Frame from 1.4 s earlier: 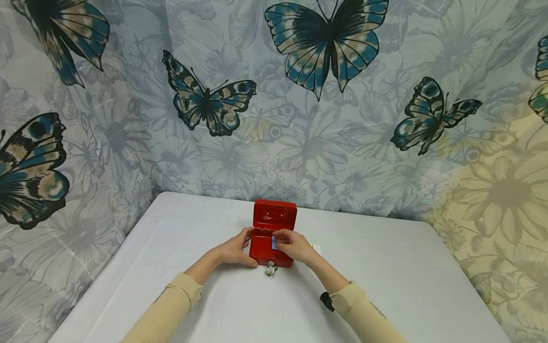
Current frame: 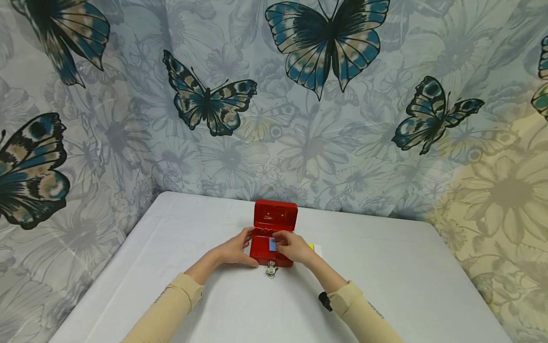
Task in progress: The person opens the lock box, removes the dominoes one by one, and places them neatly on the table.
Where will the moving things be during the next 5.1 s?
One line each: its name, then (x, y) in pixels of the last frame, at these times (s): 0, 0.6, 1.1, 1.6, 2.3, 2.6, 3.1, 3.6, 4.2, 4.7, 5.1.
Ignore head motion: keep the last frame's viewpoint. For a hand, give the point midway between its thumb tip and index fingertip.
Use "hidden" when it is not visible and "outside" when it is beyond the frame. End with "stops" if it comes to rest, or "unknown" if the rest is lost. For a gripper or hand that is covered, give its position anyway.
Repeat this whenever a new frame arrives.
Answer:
light blue domino: (272, 244) (269, 245) (268, 246) (265, 247) (260, 247) stops
right hand: (281, 243) (280, 242) (279, 244) (275, 247) (270, 247) stops

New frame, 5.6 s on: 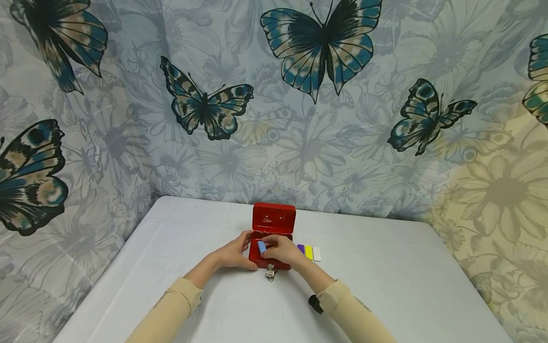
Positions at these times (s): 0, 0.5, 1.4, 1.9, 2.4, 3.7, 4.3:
light blue domino: (262, 247) (265, 245) (278, 243) (287, 244) (297, 245) (324, 250) (325, 251)
right hand: (268, 249) (272, 248) (285, 244) (294, 244) (305, 245) (331, 251) (333, 253)

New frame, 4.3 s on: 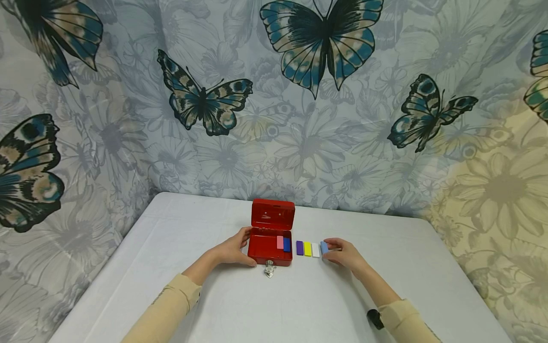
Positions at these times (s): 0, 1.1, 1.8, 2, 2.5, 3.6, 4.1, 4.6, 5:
right hand: (332, 250) (330, 252) (331, 253) (332, 253) (331, 253) (334, 248) (333, 240) (326, 236) (318, 231)

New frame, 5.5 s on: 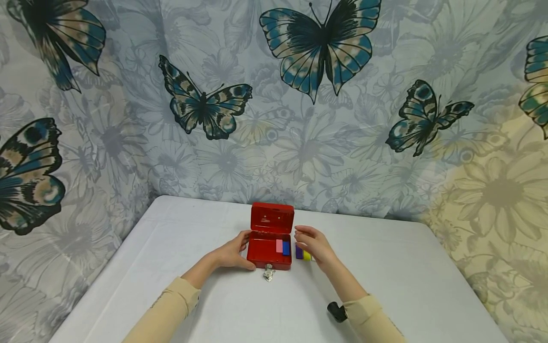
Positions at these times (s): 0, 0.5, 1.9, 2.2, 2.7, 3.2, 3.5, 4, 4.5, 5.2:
pink domino: (279, 246) (279, 246) (279, 244) (278, 245) (275, 245) (272, 246) (272, 246) (267, 247) (262, 248) (258, 248)
right hand: (303, 232) (293, 235) (281, 244) (278, 247) (275, 247) (277, 245) (277, 246) (273, 246) (269, 247) (264, 249)

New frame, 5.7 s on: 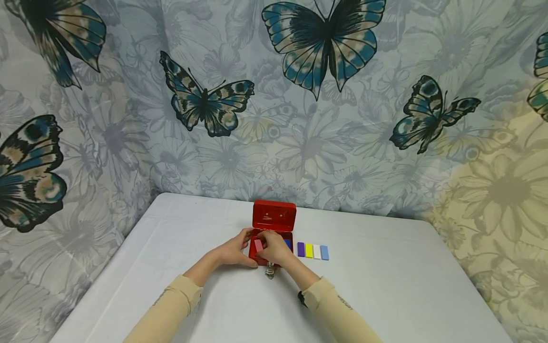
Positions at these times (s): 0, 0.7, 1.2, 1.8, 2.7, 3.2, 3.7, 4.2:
pink domino: (259, 246) (258, 245) (260, 245) (263, 244) (275, 241) (285, 240) (295, 241) (307, 244)
right hand: (264, 247) (264, 248) (265, 248) (268, 247) (281, 243) (291, 242) (302, 243) (314, 245)

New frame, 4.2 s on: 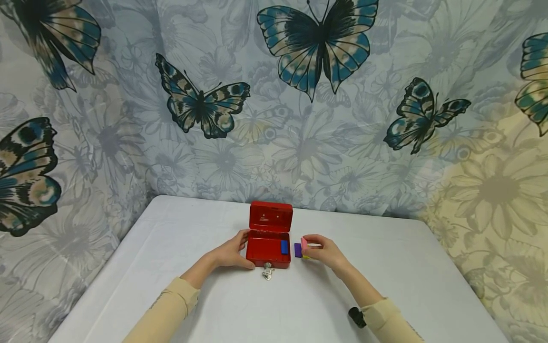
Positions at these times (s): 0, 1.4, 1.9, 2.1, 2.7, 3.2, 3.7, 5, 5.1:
pink domino: (304, 245) (330, 250) stops
right hand: (311, 245) (336, 252) stops

